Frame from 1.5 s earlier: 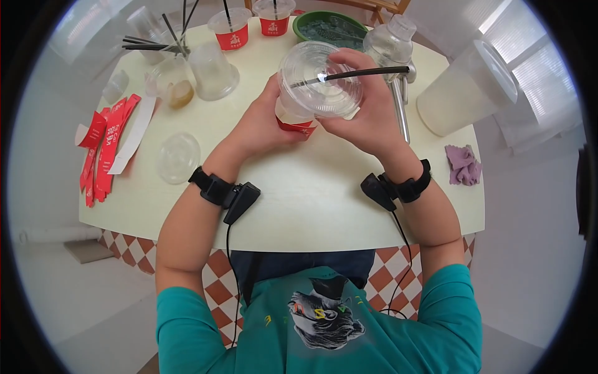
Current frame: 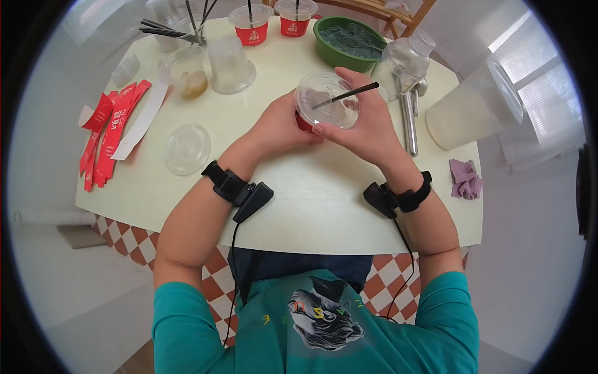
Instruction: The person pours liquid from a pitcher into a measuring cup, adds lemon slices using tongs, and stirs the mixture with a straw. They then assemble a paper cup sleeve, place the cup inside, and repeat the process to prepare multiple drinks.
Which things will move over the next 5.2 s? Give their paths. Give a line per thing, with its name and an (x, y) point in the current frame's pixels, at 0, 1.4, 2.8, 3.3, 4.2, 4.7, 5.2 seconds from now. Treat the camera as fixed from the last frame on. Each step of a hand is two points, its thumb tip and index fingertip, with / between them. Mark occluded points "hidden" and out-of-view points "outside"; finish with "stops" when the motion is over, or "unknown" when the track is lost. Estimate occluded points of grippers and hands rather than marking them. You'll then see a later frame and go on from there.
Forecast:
red paper cup sleeve: (305, 122) (274, 62) (280, 52) stops
clear plastic cup with lid and black straw: (323, 105) (278, 46) (282, 37) stops
clear shaker measuring cup: (392, 79) (392, 79) (380, 81) (307, 111) (312, 105) stops
clear domed shaker lid: (409, 55) (409, 55) (406, 54) (332, 71) (381, 75) (382, 86) (384, 90)
left hand: (322, 139)/(321, 101) (201, 42)/(201, 43) (295, 86)/(283, 63) (326, 135)/(315, 67) (320, 136)/(305, 68) (317, 135)/(304, 67) (250, 54)/(229, 27)
right hand: (318, 125)/(341, 73) (287, 63)/(302, 35) (380, 72)/(425, 38) (307, 112)/(365, 31) (366, 92)/(397, 55) (375, 102)/(398, 74) (381, 59)/(398, 46)

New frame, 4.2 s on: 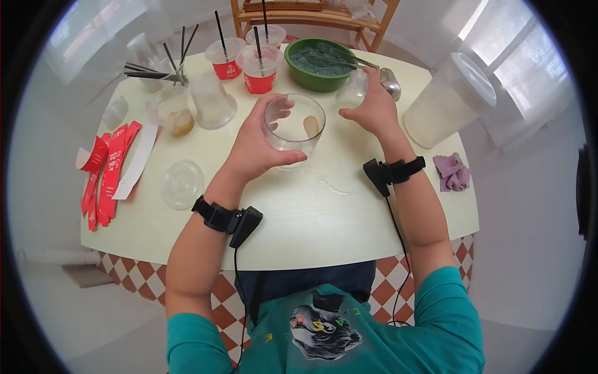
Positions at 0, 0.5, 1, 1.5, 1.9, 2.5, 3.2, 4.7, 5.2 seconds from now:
clear domed shaker lid: (354, 91) (358, 100) (358, 107) stops
metal tongs: (348, 60) (348, 60) (336, 61) (329, 60) (345, 33) (110, 185) (125, 167) (320, 63) (313, 73)
clear plastic bowl of lemon slices: (173, 112) (173, 112) (173, 112) (175, 111) (175, 108) (216, 128) (186, 123) (173, 116) (176, 115)
lemon slice: hidden hidden hidden hidden hidden (220, 144) (256, 95) (297, 149) (297, 149)
left hand: (305, 159)/(283, 97) (302, 158)/(282, 96) (231, 93)/(208, 68) (156, 104)/(151, 109) (150, 104)/(152, 109) (191, 102)/(188, 111) (164, 101)/(165, 108) (151, 110)/(153, 117) (148, 110)/(145, 116)
right hand: (343, 109)/(368, 68) (353, 116)/(372, 85) (354, 74)/(369, 58) (355, 67)/(359, 63) (388, 50)/(387, 41) (275, 74)/(244, 69) (383, 47)/(360, 26) (361, 69)/(361, 62) (371, 67)/(370, 52)

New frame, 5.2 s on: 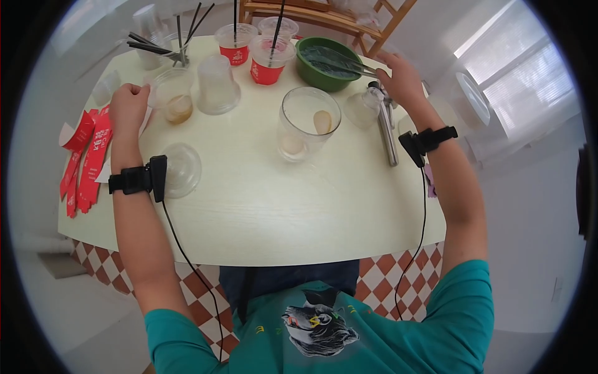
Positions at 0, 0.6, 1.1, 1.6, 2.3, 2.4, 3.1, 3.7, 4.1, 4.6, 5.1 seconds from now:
clear shaker measuring cup: (306, 122) (306, 120) (312, 119) (315, 121) (317, 123) (318, 123) (317, 124) (313, 123) stops
steel muddler with black tip: (386, 126) (382, 122) (413, 127) (433, 106) (364, 81) (353, 92) (343, 94) (420, 91) (425, 124) (388, 116) (383, 118)
left hand: (145, 86)/(140, 92) (310, 156)/(302, 80) (321, 150)/(302, 81) (327, 151)/(307, 91) (327, 152)/(308, 92) (325, 152)/(310, 92) (327, 154)/(308, 93) (321, 152)/(304, 93) stops
right hand: (377, 73)/(378, 60) (379, 164)/(378, 145) (421, 145)/(422, 134) (493, 89)/(474, 73) (369, 34)/(373, 49) (358, 48)/(362, 60) (355, 58)/(355, 62) (492, 70)/(468, 64) (442, 126)/(441, 122) (393, 145)/(397, 127) (384, 153)/(392, 131)

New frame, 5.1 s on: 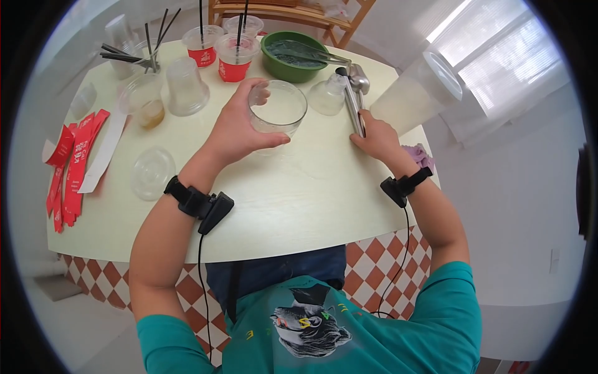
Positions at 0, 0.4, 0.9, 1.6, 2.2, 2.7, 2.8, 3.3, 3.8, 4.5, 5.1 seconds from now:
clear shaker measuring cup: (276, 113) (274, 113) (276, 113) (276, 112) (288, 121) (330, 129) (328, 129) (320, 132) (309, 138) (304, 144) (325, 127)
translucent pitcher with white lid: (417, 94) (417, 94) (417, 94) (417, 95) (424, 110) (431, 121) (434, 124) (405, 131) (381, 144) (373, 156) (398, 132)
left hand: (284, 139)/(266, 84) (281, 140)/(266, 82) (284, 140)/(268, 82) (284, 141)/(268, 83) (298, 146)/(280, 90) (342, 153)/(329, 96) (342, 154)/(327, 96) (335, 156)/(322, 98) (327, 157)/(322, 102) (324, 159)/(321, 109) (338, 156)/(324, 99)
right hand: (356, 137)/(363, 116) (384, 117)/(390, 105) (455, 100)/(455, 98) (462, 81)/(443, 72) (467, 100)/(452, 87) (457, 109)/(443, 92) (452, 107)/(439, 91) (421, 100)/(416, 84) (410, 102)/(412, 80) (403, 109)/(405, 83) (429, 98)/(422, 84)

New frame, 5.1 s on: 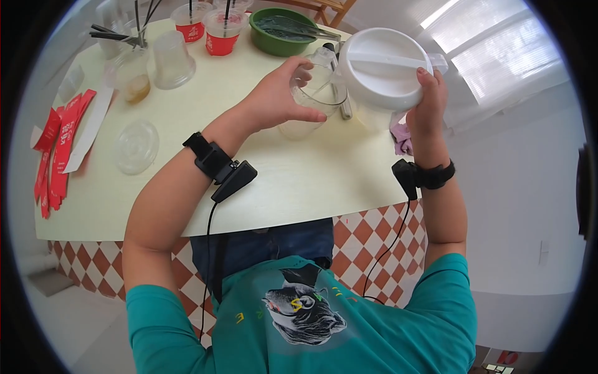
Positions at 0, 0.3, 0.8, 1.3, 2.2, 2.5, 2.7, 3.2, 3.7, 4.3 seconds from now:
clear shaker measuring cup: (311, 95) (313, 96) (307, 92) (280, 82) (265, 76) stops
metal tongs: (306, 30) (306, 30) (306, 30) (306, 30) (300, 28) (297, 27) (297, 22) (293, 24) (303, 18) (307, 49)
translucent pitcher with white lid: (383, 79) (388, 79) (404, 77) (406, 64) (393, 35) stops
left hand: (324, 123)/(310, 68) (323, 119)/(310, 66) (317, 117)/(304, 61) (287, 108)/(272, 54) (276, 101)/(255, 49) stops
right hand: (419, 69)/(411, 57) (424, 70)/(414, 61) (449, 63)/(432, 50) (446, 54)/(432, 46) (322, 30)/(328, 25) (313, 37)/(317, 31) (312, 30)/(315, 25) (306, 28)/(309, 26) (326, 24)/(327, 22) (343, 51)/(335, 43)

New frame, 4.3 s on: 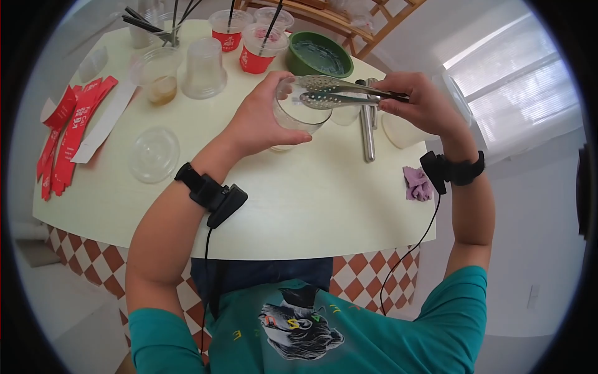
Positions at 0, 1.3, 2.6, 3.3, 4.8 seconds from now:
metal tongs: (348, 93) (349, 54) (356, 57) (338, 58) (368, 70)
right hand: (380, 98)/(372, 88) (368, 61)/(370, 58) (375, 73)/(376, 70) (355, 65)/(358, 55) (303, 130)/(313, 77)

